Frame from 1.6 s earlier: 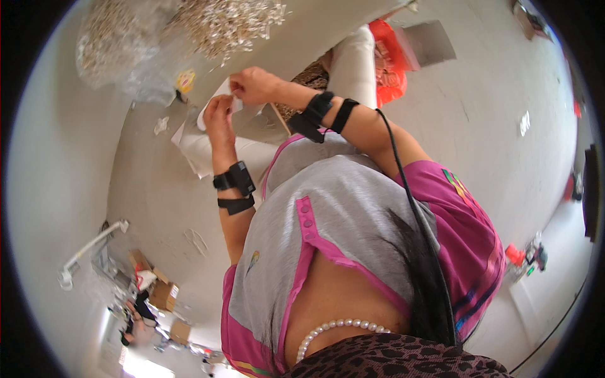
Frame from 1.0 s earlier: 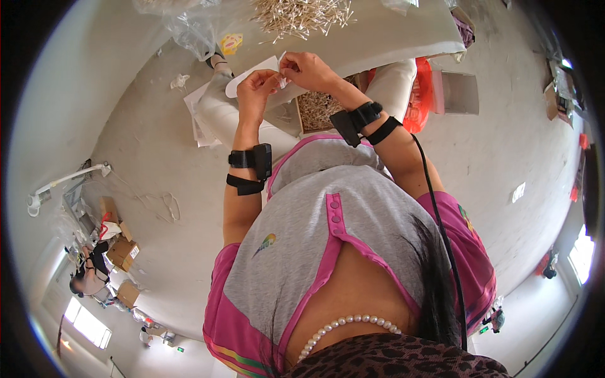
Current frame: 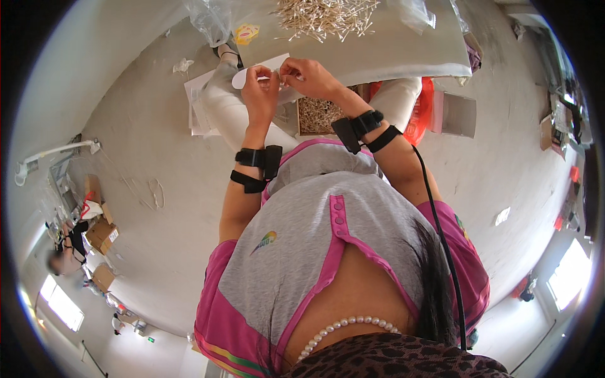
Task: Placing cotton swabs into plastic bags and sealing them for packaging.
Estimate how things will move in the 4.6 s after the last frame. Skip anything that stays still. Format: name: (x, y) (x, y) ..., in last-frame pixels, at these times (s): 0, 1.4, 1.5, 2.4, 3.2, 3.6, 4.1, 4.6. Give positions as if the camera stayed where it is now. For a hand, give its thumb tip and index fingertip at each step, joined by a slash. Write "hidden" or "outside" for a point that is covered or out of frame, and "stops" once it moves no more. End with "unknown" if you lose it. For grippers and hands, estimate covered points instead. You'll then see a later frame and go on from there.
small clear plastic bag: (281, 83) (228, 81) (229, 82) (242, 78) stops
small bunch of cotton swabs: hidden hidden hidden hidden hidden (316, 47) (325, 62) (323, 63)
left hand: (275, 71)/(270, 71) (237, 86)/(231, 88) (238, 87)/(233, 89) (262, 84)/(256, 84) (288, 45)/(286, 36) (283, 53)/(283, 51) (315, 74)/(314, 73) (314, 72)/(312, 70)
right hand: (286, 77)/(285, 75) (235, 73)/(233, 72) (238, 76)/(235, 74) (258, 67)/(253, 66) (317, 44)/(322, 38) (319, 51)/(324, 49) (334, 63)/(337, 61) (333, 63)/(337, 62)

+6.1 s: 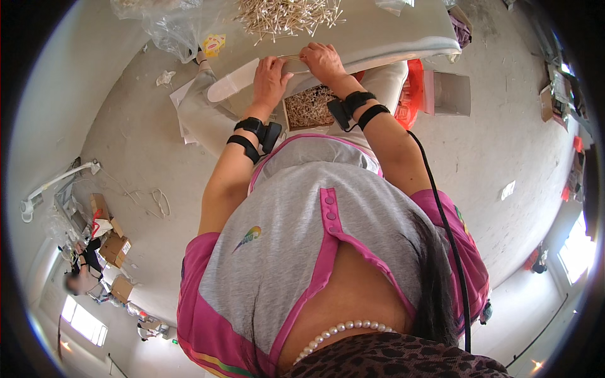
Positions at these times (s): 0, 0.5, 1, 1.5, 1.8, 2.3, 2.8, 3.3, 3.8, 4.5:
left hand: (292, 74)/(287, 63) (292, 77)/(288, 62) (290, 76)/(287, 70) (289, 73)/(289, 70) (290, 75)/(292, 70) (290, 81)/(290, 76) (291, 76)/(286, 63) stops
right hand: (304, 58)/(303, 57) (304, 57)/(304, 55) (303, 58)/(302, 48) (302, 57)/(303, 50) (303, 56)/(304, 51) (305, 52)/(307, 49) (300, 60)/(299, 58) (297, 44)/(298, 40) (297, 35)/(298, 30) (312, 46)/(316, 44)

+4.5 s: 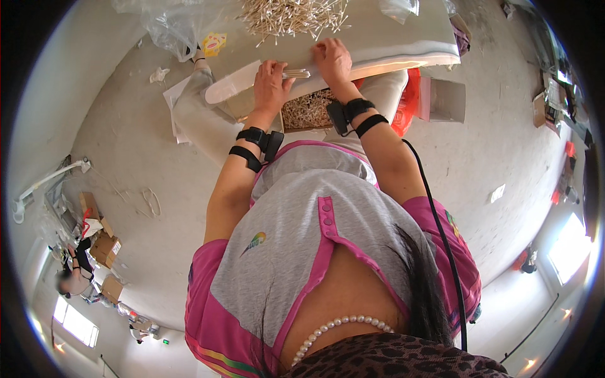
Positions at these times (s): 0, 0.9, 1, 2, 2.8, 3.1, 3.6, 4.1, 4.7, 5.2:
left hand: (292, 79)/(286, 64) (271, 53)/(265, 54) (270, 56)/(265, 57) (268, 45)/(258, 47) (253, 46)/(252, 43) (275, 47)/(278, 43) (264, 49)/(259, 47) (248, 54)/(245, 54) (277, 47)/(279, 44) (282, 59)/(287, 56)
right hand: (313, 49)/(318, 48) (328, 61)/(330, 60) (326, 61)/(327, 60) (273, 39)/(280, 38) (298, 46)/(296, 44) (304, 56)/(297, 54) (344, 26)/(341, 18) (350, 34)/(350, 30) (346, 38)/(345, 35) (303, 45)/(301, 44)

